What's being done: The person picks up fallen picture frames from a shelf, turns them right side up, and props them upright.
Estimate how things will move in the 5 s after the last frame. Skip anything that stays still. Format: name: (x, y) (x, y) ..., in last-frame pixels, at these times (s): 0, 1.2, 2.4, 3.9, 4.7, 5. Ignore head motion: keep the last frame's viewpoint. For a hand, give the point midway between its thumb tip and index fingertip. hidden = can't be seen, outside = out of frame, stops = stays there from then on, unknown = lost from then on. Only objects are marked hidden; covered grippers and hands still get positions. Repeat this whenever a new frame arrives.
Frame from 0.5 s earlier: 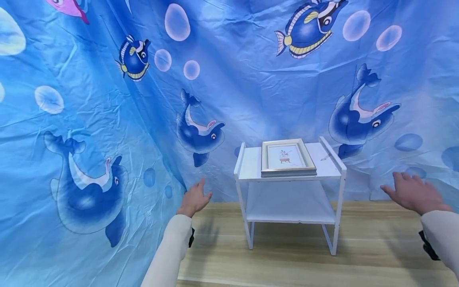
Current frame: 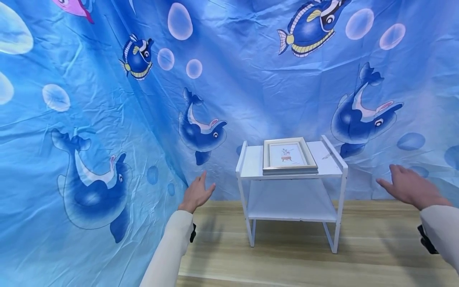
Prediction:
left hand: (205, 178) (209, 165) (215, 153) (241, 143) (252, 144) (255, 146)
right hand: (387, 177) (377, 158) (357, 140) (330, 137) (313, 142) (308, 146)

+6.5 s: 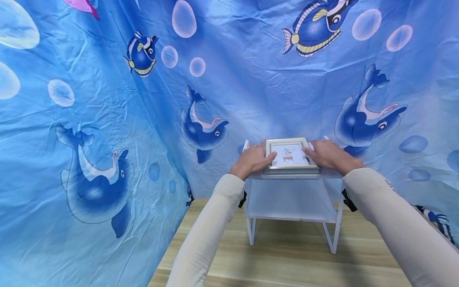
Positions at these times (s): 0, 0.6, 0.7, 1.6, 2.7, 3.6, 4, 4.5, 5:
silver picture frame with plant print: (289, 155) (290, 156) (290, 156) (289, 158) (289, 155) (289, 152) (289, 149) (290, 147) (290, 145)
right hand: (305, 146) (302, 151) (301, 152) (303, 157) (303, 145) (305, 141) (306, 139) (307, 137) (308, 135)

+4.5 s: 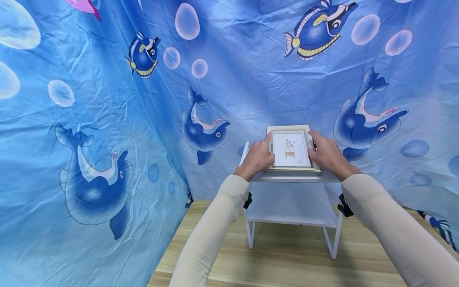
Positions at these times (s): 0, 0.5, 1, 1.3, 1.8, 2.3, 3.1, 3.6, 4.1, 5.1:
silver picture frame with plant print: (290, 149) (291, 147) (291, 145) (291, 143) (291, 141) (291, 141) (291, 139) stops
right hand: (307, 139) (309, 137) (309, 135) (309, 134) (309, 131) (310, 131) (311, 131) (311, 130) (312, 129) (315, 127)

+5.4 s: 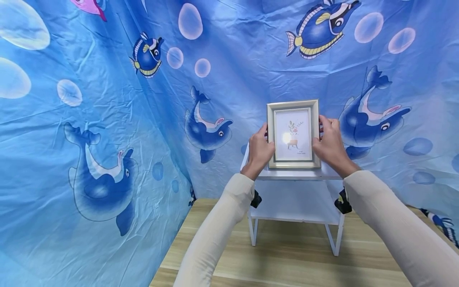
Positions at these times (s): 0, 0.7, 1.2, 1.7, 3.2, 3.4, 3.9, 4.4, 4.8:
right hand: (317, 126) (317, 125) (317, 124) (317, 125) (317, 123) (314, 110) (266, 103) (262, 108) (262, 108)

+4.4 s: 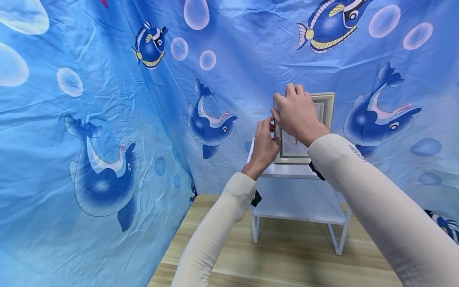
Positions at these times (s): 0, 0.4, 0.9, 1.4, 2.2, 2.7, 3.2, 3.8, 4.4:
left hand: (274, 127) (274, 129) (270, 128) (271, 134) (275, 140) (276, 142) (278, 144) stops
right hand: (272, 103) (271, 103) (272, 102) (272, 102) (275, 104) (276, 104) (278, 106) (279, 105) (282, 105)

